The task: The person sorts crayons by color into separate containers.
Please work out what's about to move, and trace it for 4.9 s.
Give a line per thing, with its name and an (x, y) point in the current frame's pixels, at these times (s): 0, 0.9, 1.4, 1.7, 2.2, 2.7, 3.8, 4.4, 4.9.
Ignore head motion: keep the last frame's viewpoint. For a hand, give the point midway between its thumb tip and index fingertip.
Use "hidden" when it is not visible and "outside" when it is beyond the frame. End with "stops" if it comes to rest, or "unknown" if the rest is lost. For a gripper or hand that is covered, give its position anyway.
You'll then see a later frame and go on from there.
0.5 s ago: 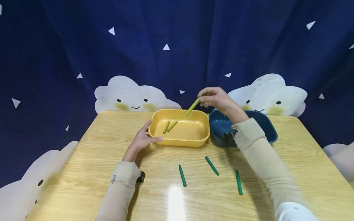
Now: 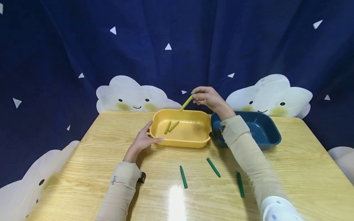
yellow crayon: (186, 103) (178, 105) (173, 114) (174, 119) (176, 121) stops
right hand: (193, 95) (185, 102) (182, 110) (181, 114) (182, 116) (182, 112) (198, 110) (215, 115) (230, 122)

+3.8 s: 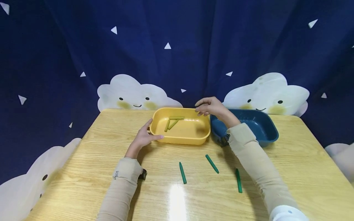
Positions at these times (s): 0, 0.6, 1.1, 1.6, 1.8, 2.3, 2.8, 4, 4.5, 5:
green crayon: (183, 173) (183, 173) (183, 173) (183, 173) (183, 173) (183, 173) (183, 173) (183, 174) (183, 173) (204, 151)
left hand: (159, 127) (159, 127) (159, 127) (154, 127) (154, 130) (158, 136) (169, 142) (182, 169) (181, 168) (198, 149)
right hand: (197, 107) (214, 113) (228, 119) (244, 128) (251, 130) (269, 130) (273, 131) stops

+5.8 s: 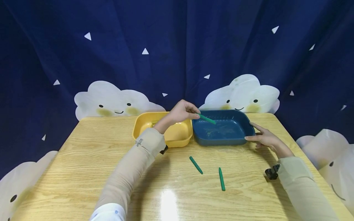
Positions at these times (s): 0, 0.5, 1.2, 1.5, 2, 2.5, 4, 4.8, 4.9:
green crayon: (207, 119) (220, 106) (226, 109) (226, 119) (223, 130) stops
left hand: (201, 116) (216, 100) (224, 102) (226, 112) (225, 112) (228, 111) (205, 150) (193, 163) (192, 165)

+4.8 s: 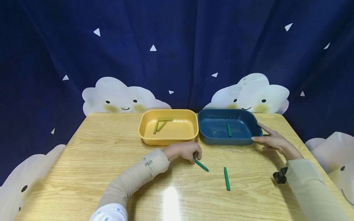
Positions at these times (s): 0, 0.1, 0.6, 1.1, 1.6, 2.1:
green crayon: (201, 165) (202, 165) (212, 155) (227, 136) (234, 115) (243, 104)
left hand: (198, 162) (197, 163) (206, 155) (220, 137) (229, 117) (237, 104)

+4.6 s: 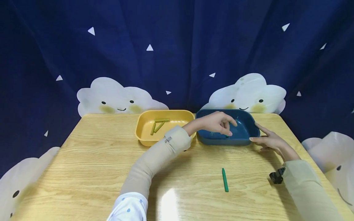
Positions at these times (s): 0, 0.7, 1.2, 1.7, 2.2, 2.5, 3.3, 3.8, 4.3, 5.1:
green crayon: (225, 180) (225, 180) (225, 180) (225, 180) (227, 179) (232, 172) (234, 143) (233, 122) (230, 111) (229, 122)
left hand: (236, 131) (231, 159) (226, 167) (225, 170) (224, 170) (227, 163) (234, 137) (231, 114) (231, 103) (235, 115)

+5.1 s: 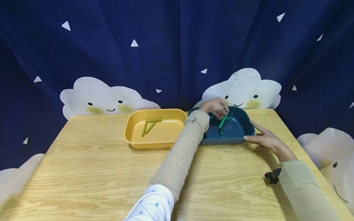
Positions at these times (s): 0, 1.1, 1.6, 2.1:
green crayon: (223, 121) (224, 131) stops
left hand: (229, 113) (229, 112) (218, 125) (201, 140)

